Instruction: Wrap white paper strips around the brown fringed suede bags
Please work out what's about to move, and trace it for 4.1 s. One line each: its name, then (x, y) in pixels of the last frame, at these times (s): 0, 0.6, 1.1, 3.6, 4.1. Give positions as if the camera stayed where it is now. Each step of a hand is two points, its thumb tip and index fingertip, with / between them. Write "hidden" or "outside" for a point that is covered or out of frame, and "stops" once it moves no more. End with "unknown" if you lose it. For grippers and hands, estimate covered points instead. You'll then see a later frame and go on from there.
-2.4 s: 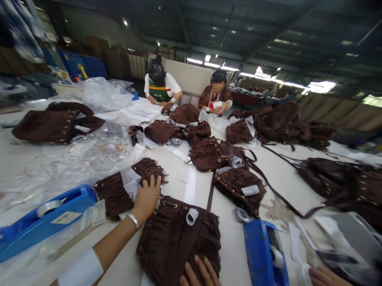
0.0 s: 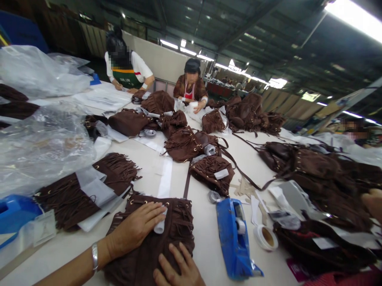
brown fringed suede bag: (152, 241) (150, 239) (148, 242) hidden (152, 233)
left hand: (148, 225)/(167, 219) (158, 210)/(166, 194) (160, 215)/(168, 195) unknown
right hand: (160, 276)/(155, 273) (159, 276)/(155, 274) (161, 278)/(155, 276) (177, 169)/(175, 169) (174, 163)/(179, 164)

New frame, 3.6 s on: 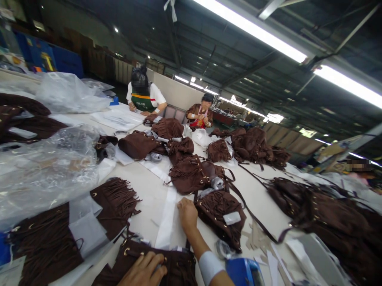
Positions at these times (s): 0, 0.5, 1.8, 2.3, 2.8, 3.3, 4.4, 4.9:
white paper strip: (167, 218) (172, 227) outside outside outside outside outside outside
right hand: (181, 205)/(179, 205) (182, 202)/(187, 202) outside outside outside outside outside outside

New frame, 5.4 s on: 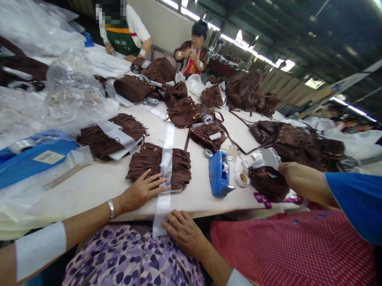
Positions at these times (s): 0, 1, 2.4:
right hand: (169, 231)/(163, 224) (164, 231)/(161, 231) (165, 180)/(163, 182)

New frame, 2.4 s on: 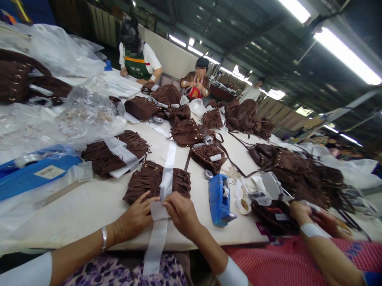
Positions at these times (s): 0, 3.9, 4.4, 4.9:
right hand: (165, 205)/(163, 208) (239, 211)/(237, 214) (236, 210)/(238, 216) (229, 224)/(233, 233)

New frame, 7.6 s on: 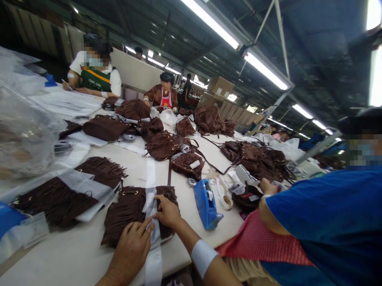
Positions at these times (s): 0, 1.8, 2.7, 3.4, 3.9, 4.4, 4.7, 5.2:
white paper strip: (152, 212) (152, 215) (152, 205) stops
piece of clear tape: hidden (220, 218) (152, 206) (152, 203) (150, 205) stops
right hand: (155, 217)/(156, 200) (222, 227)/(224, 230) (147, 209)/(150, 207) (151, 214)/(152, 205) (146, 212)/(149, 207) (149, 213)/(147, 209) (149, 214)/(148, 209) (149, 213)/(150, 207)

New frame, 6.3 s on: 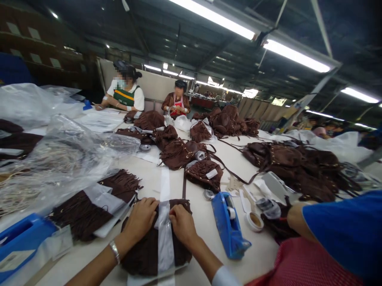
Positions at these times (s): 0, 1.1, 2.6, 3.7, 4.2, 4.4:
left hand: (152, 212)/(159, 206) (145, 214)/(152, 216) (166, 213)/(160, 225) (176, 242)/(165, 216) (171, 228)/(167, 207) (172, 221)/(168, 202)
right hand: (174, 215)/(171, 215) (175, 214)/(172, 215) (173, 228)/(172, 222) (163, 219)/(165, 201) (178, 207)/(177, 195) (173, 207)/(174, 196)

